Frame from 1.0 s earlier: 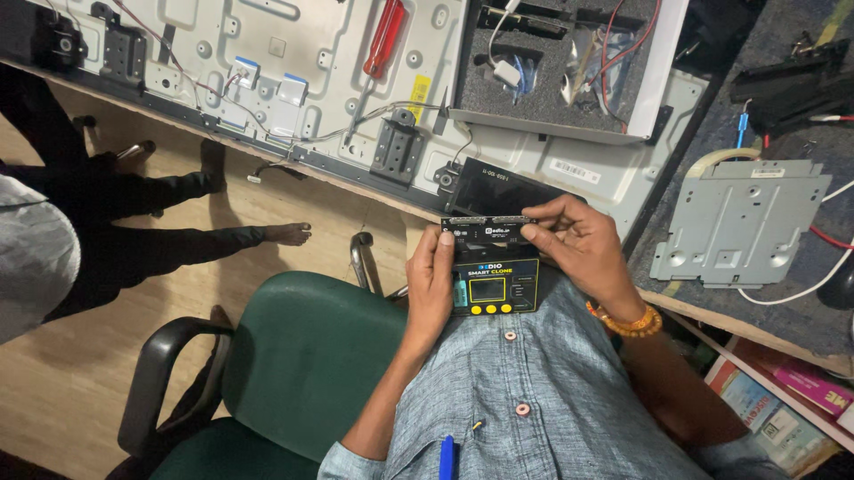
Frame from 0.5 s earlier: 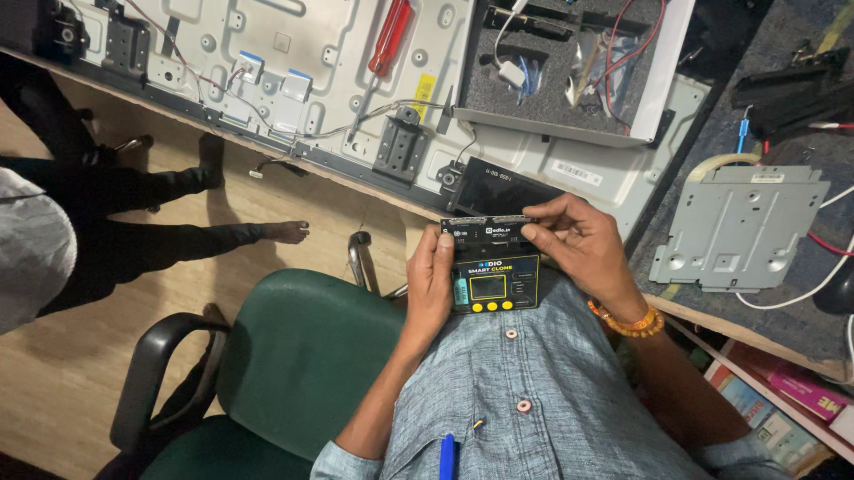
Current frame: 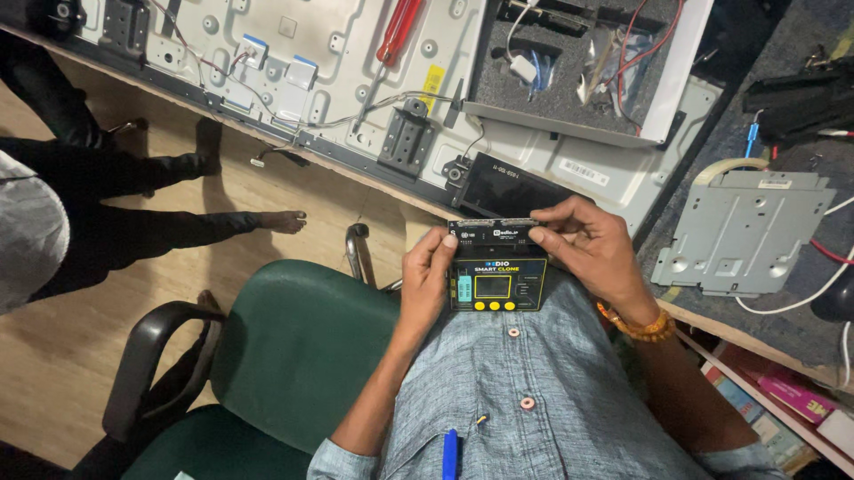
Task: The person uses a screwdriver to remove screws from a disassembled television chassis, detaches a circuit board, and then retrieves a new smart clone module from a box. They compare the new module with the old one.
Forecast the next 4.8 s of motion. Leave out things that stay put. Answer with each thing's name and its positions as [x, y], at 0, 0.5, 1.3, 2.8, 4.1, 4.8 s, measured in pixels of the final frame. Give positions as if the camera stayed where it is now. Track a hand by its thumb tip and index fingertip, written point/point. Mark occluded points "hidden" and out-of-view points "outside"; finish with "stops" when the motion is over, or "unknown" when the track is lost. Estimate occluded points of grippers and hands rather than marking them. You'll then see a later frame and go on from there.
black smart clone module with adapter board: [496, 267] [496, 268] [503, 277] [499, 270] [478, 264] [475, 262]
short black flat ribbon cable: hidden hidden hidden hidden [562, 4] outside
left hand: [454, 234]/[462, 245] [457, 233]/[469, 217] [475, 309]/[455, 245] [471, 274]/[465, 227] [434, 234]/[450, 239] [430, 231]/[446, 235]
right hand: [538, 233]/[536, 219] [536, 240]/[533, 224] [549, 264]/[550, 238] [542, 231]/[532, 222] [549, 208]/[548, 186] [588, 1]/outside

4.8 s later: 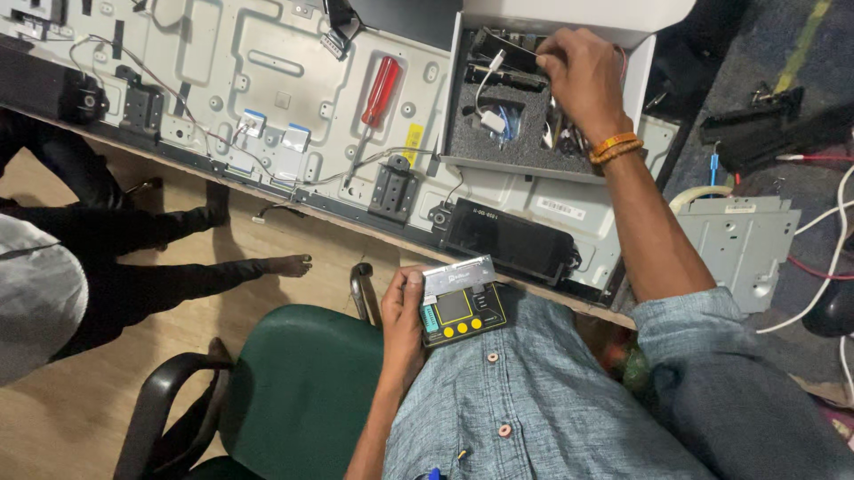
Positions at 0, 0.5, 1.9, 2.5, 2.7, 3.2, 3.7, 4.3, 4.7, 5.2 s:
black smart clone module with adapter board: [460, 300] [459, 295] [335, 300] [163, 287] [145, 284] [196, 258] [212, 244] [167, 219] [101, 203] [98, 206]
short black flat ribbon cable: [518, 47] [553, 44] [334, 207] [131, 199] [119, 183] [165, 153] [204, 134] [144, 102] [62, 83] [60, 120]
left hand: [415, 273]/[432, 276] [415, 268]/[432, 272] [288, 286]/[311, 281] [108, 274]/[158, 262] [79, 268]/[144, 258] [126, 232]/[184, 232] [145, 224]/[201, 222] [94, 197]/[154, 197] [27, 179]/[91, 181] [41, 179]/[77, 185]
right hand: [541, 61]/[545, 52] [574, 72]/[569, 63] [376, 218]/[372, 211] [182, 232]/[184, 219] [172, 228]/[174, 215] [212, 201]/[213, 188] [247, 186]/[249, 173] [192, 159]/[196, 146] [119, 142]/[124, 130] [115, 165]/[116, 156]

